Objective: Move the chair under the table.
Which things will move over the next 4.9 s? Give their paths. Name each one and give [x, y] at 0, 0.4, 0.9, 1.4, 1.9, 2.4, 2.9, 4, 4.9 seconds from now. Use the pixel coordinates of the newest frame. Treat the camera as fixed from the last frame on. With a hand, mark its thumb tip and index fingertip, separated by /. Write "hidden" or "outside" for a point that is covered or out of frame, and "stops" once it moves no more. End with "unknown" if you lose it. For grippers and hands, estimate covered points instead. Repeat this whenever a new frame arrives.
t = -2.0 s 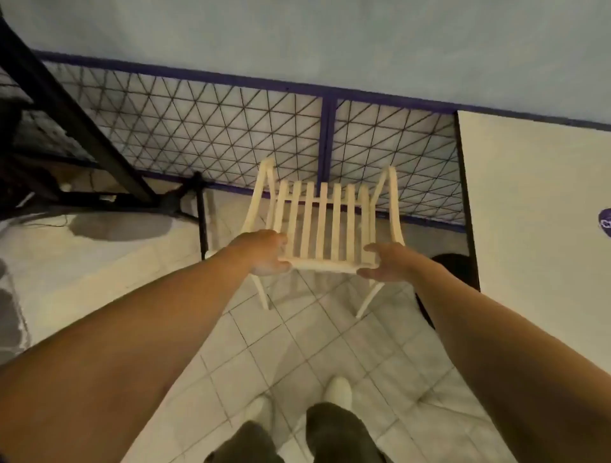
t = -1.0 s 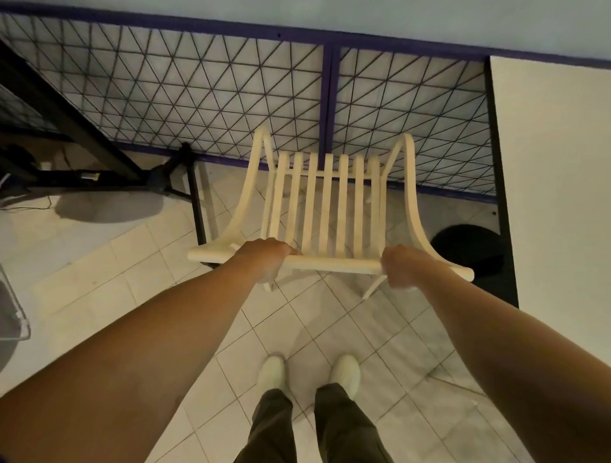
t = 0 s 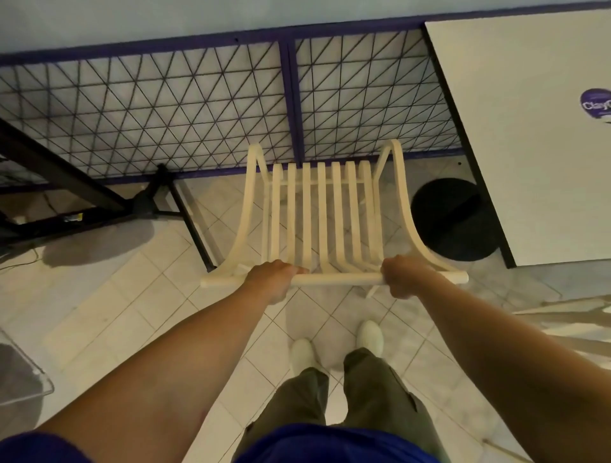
cream slatted armchair: [324, 234] [330, 233] [327, 232] [310, 229] [309, 219] [311, 219] [320, 223] [302, 205] [286, 196]
left hand: [279, 283]/[310, 266] [286, 285]/[308, 271] [276, 285]/[307, 265] [255, 273]/[288, 261] [239, 244]/[277, 244] [245, 236]/[277, 241] [244, 238]/[278, 239] [227, 205]/[262, 213] [217, 177]/[244, 189]
right hand: [391, 286]/[386, 276] [396, 291]/[381, 275] [399, 288]/[378, 276] [377, 298]/[359, 285] [350, 298]/[341, 281] [343, 302]/[335, 291] [339, 305]/[336, 291] [305, 288]/[303, 275] [261, 262]/[266, 254]

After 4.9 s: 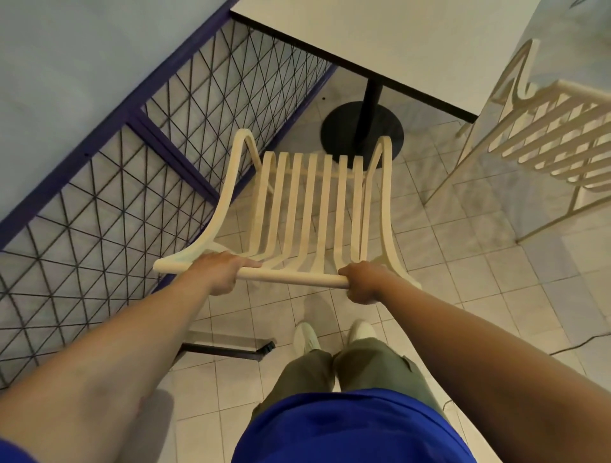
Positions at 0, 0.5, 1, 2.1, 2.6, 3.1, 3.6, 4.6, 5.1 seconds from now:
cream slatted armchair: [307, 227] [308, 228] [300, 225] [294, 221] [288, 224] [288, 223] [283, 225] stops
left hand: [232, 276]/[264, 259] [227, 275]/[263, 259] [203, 248]/[244, 243] [176, 227]/[220, 226] [168, 234]/[210, 233] [167, 236]/[212, 234] [155, 233]/[202, 234] [155, 237]/[201, 232] [181, 260]/[211, 231]
right hand: [350, 291]/[341, 284] [354, 295]/[340, 282] [322, 294]/[313, 280] [286, 292]/[276, 273] [278, 299]/[270, 279] [275, 298]/[270, 281] [263, 300]/[260, 282] [259, 299]/[259, 283] [245, 280]/[266, 261]

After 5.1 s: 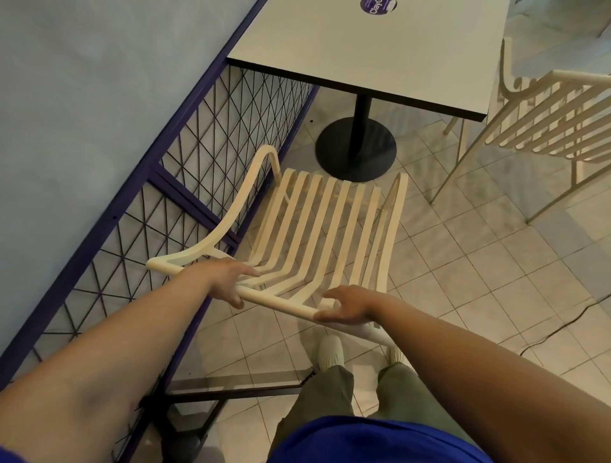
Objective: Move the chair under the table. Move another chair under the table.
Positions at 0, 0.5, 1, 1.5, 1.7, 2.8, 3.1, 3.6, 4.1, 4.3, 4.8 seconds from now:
cream slatted armchair: [546, 124] [546, 124] [546, 124] [546, 124] [546, 124] [546, 124] [544, 126] [535, 137] [528, 134] stops
left hand: [242, 307]/[261, 271] [320, 305]/[325, 277] [443, 332]/[438, 307] [592, 353]/[576, 328] outside/[595, 307] outside outside [598, 98]/outside outside outside outside
right hand: [314, 315]/[323, 291] [363, 303]/[367, 283] [483, 332]/[483, 312] outside outside outside outside outside outside outside outside

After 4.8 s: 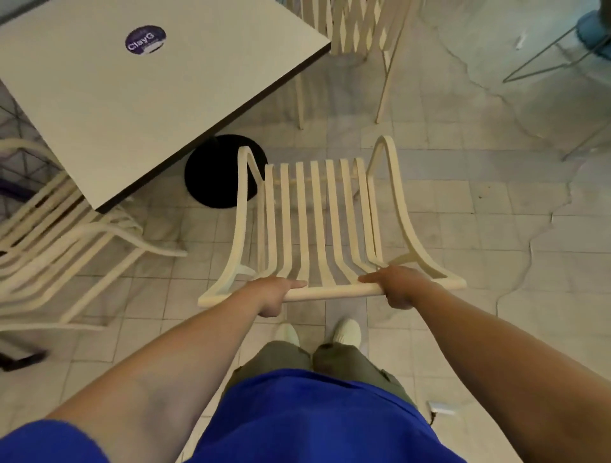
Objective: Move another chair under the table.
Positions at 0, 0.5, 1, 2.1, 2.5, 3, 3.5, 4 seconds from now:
left hand: [273, 301]/[308, 277] [275, 308]/[307, 282] [272, 304]/[307, 280] [317, 314]/[336, 278] [321, 312]/[338, 274] [343, 313]/[351, 274] [347, 307]/[353, 267] [329, 305]/[337, 263]
right hand: [391, 296]/[358, 274] [390, 298]/[364, 279] [400, 297]/[377, 287] [419, 249]/[381, 246] [421, 243]/[381, 243] [429, 231]/[389, 235] [429, 219]/[393, 221] [417, 213]/[388, 218]

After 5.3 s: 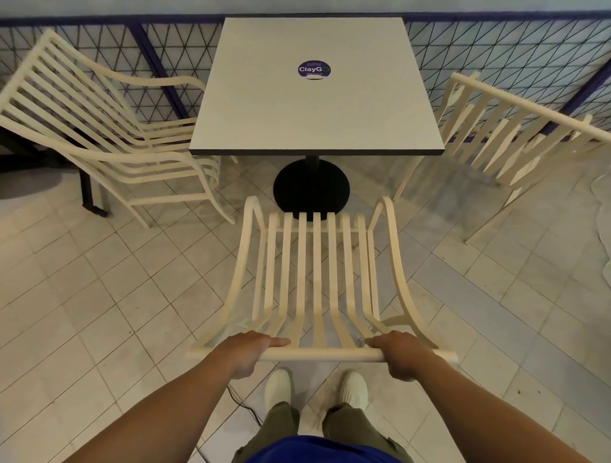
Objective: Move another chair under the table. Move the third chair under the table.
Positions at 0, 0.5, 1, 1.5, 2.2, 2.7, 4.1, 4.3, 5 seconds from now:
cream slatted armchair: [317, 288] [318, 287] [318, 286] [313, 260] stops
left hand: [249, 361]/[290, 335] [253, 360]/[294, 335] [282, 368]/[293, 337] [310, 343]/[305, 323] [409, 358]/[398, 333] [599, 403]/[558, 366] [548, 137]/[527, 135] [535, 107]/[515, 103] [489, 102]/[502, 107]
right hand: [390, 363]/[366, 340] [395, 360]/[369, 334] [371, 366]/[368, 337] [348, 339]/[355, 319] [451, 361]/[459, 344] outside [585, 142]/[577, 139] [574, 113]/[570, 108] [562, 132]/[547, 123]

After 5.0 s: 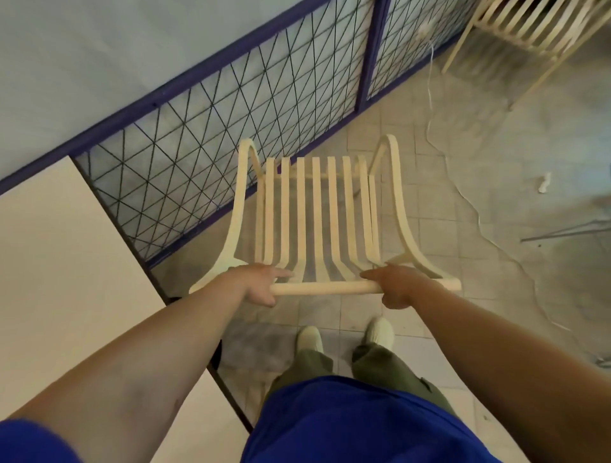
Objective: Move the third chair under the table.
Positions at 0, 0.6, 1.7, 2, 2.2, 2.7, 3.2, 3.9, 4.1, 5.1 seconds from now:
cream slatted armchair: [317, 231] [320, 236] [334, 244] [333, 245] [331, 244] [334, 244] [331, 245] [332, 243] [333, 242] [335, 238]
left hand: [270, 303]/[294, 272] [268, 302]/[305, 276] [359, 332]/[369, 291] [356, 332]/[368, 291] [356, 332]/[368, 290] [357, 334]/[366, 290] [385, 324]/[384, 282] [417, 303]/[403, 265] stops
right hand: [385, 296]/[360, 272] [390, 293]/[355, 272] [452, 258]/[410, 254] [444, 262]/[411, 255] [444, 262]/[412, 255] [451, 254]/[411, 254] [455, 227]/[416, 236] [457, 187]/[421, 205] [458, 189]/[426, 200] [452, 187]/[423, 210]

